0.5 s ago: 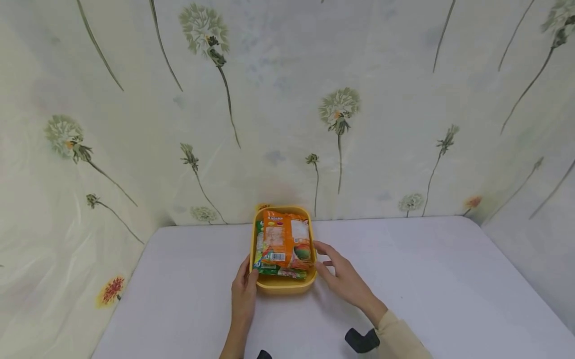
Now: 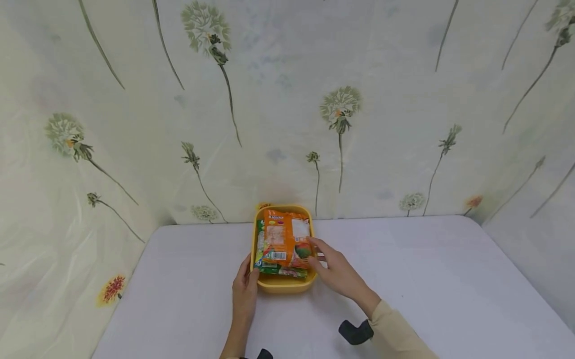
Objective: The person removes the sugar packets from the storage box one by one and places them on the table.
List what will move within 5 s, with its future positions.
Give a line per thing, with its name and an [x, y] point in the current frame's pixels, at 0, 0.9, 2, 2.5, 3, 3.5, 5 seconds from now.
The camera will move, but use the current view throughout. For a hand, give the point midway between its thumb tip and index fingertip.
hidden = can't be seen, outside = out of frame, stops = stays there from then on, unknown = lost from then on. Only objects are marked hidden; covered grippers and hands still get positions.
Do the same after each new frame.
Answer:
orange candy packet: [287, 240] [287, 239] [285, 232] [283, 233] [282, 232] [279, 232] [297, 235]
right hand: [316, 246] [299, 245] [303, 233] [302, 233] [297, 233] [299, 231] [320, 235]

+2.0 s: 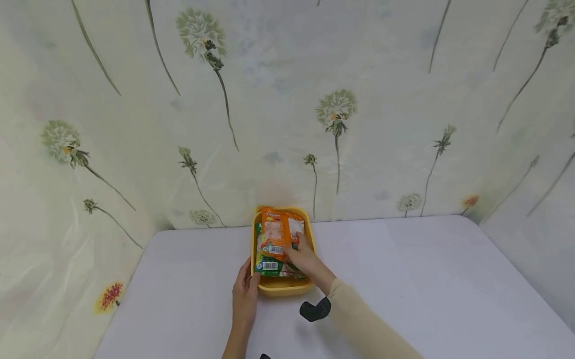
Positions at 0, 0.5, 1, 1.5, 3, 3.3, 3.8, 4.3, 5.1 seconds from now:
orange candy packet: [283, 235] [282, 236] [280, 235] [277, 235] [295, 238] [297, 240] [305, 240] [314, 236] [323, 233]
right hand: [302, 236] [300, 235] [296, 236] [297, 234] [318, 237] [321, 240] [329, 238] [342, 232] [351, 230]

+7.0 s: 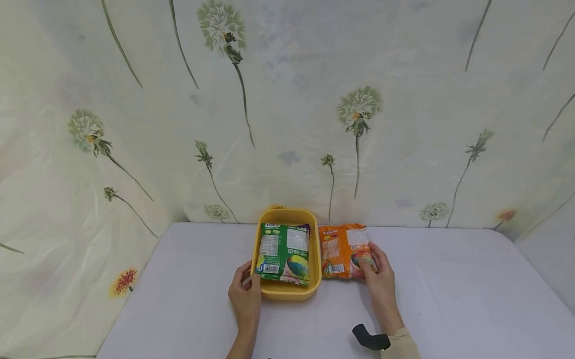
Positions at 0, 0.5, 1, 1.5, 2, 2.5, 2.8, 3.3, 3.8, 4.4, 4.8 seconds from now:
right hand: [373, 246] [372, 250] [375, 251] [377, 252] [387, 250] [390, 245] [378, 240] [350, 245] [336, 250] [319, 251] [313, 251]

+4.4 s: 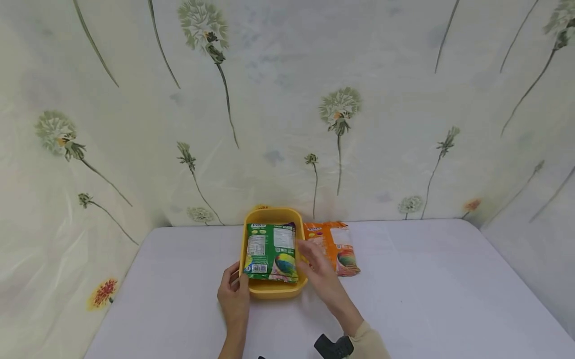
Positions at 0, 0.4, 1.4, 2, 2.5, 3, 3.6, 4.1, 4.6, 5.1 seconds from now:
right hand: [306, 248] [301, 248] [291, 249] [290, 246] [297, 241] unknown

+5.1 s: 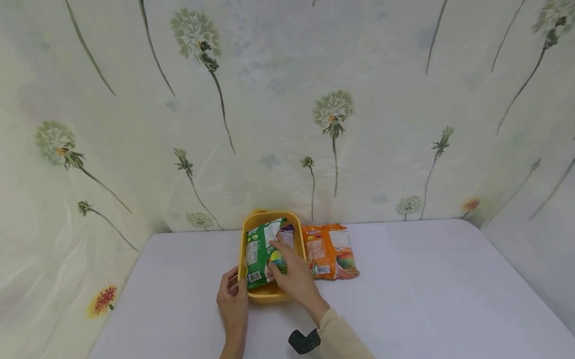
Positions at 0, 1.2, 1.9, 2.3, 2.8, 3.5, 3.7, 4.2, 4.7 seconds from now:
green candy packet: [267, 252] [270, 252] [271, 251] [276, 249] [283, 246] [293, 244] [294, 245] [298, 245] [301, 245]
right hand: [282, 250] [289, 247] [293, 244] [299, 242] [308, 239] [320, 235] [320, 236] [327, 235] [331, 236]

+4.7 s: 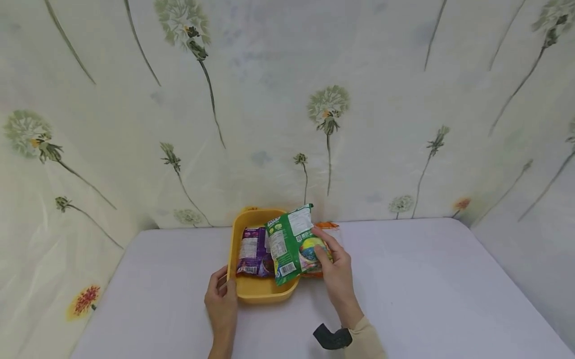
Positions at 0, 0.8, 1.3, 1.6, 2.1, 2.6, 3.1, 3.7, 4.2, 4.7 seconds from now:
green candy packet: [293, 244] [303, 240] [313, 237] [319, 236] [329, 235] [340, 233] [351, 234] [355, 236] [357, 238] [361, 240]
right hand: [324, 236] [332, 233] [343, 231] [349, 231] [359, 230] [372, 226] [382, 227] [387, 229] [388, 231] [391, 234]

